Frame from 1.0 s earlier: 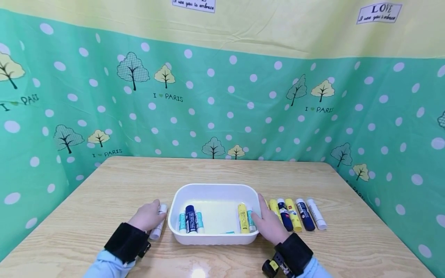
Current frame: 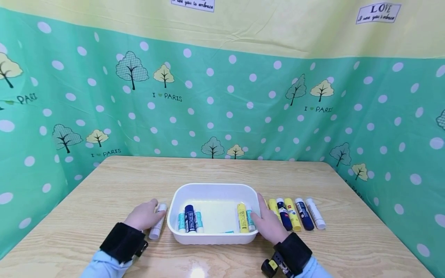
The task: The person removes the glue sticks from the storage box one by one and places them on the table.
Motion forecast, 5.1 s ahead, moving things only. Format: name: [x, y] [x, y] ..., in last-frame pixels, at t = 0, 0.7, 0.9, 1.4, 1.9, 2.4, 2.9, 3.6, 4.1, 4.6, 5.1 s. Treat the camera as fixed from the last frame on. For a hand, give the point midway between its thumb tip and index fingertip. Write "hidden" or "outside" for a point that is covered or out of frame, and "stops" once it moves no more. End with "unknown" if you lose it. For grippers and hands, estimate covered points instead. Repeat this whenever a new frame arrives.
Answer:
yellow glue stick: [243, 218] [243, 218] [243, 218] [243, 218] [243, 218] [239, 226] [238, 226] [237, 225] [234, 217] [233, 206] [211, 188]
left hand: [156, 209] [181, 181] [209, 170] [238, 190] [239, 217] [239, 218] [239, 218] [237, 216] [237, 204] [234, 194] [213, 179]

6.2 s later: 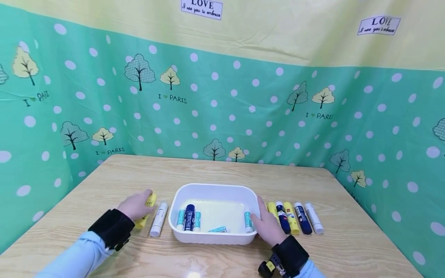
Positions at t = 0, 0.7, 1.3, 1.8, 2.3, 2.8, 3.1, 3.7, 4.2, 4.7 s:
left hand: [147, 201] [147, 206] [146, 207] [147, 208] [145, 208] [143, 208] [143, 207] [170, 193] [235, 194] unknown

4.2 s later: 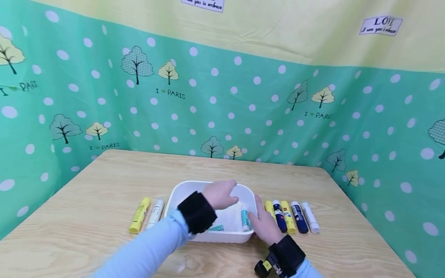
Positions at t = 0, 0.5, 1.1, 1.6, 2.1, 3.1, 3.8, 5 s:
teal and white glue stick: [245, 219] [245, 219] hidden hidden hidden hidden hidden [148, 192]

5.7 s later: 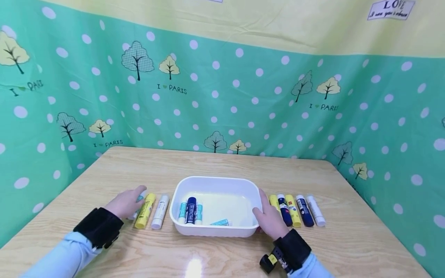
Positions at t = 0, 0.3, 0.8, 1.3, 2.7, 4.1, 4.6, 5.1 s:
left hand: [140, 197] [139, 199] [139, 203] [137, 203] [132, 199] [227, 223] [225, 221] [222, 220]

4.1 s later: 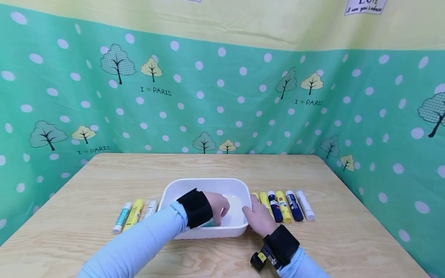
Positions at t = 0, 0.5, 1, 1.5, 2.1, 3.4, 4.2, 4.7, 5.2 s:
teal and white glue stick: [210, 224] [211, 224] hidden hidden hidden [187, 178] [132, 190] [116, 207] [114, 212]
left hand: [216, 224] [215, 222] [211, 221] [214, 219] [214, 219] [187, 182] [133, 191] [118, 203] [116, 208]

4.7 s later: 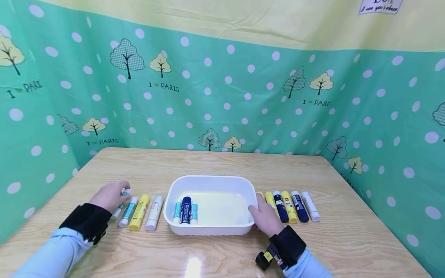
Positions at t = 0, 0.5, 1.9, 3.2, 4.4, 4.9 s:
teal and white glue stick: [122, 201] [120, 205] [123, 209] hidden [120, 210] [120, 210]
teal and white glue stick: [194, 213] [194, 213] [194, 213] [194, 213] [198, 217] [204, 216]
left hand: [125, 197] [122, 201] [120, 198] [186, 177] [198, 207] [203, 213]

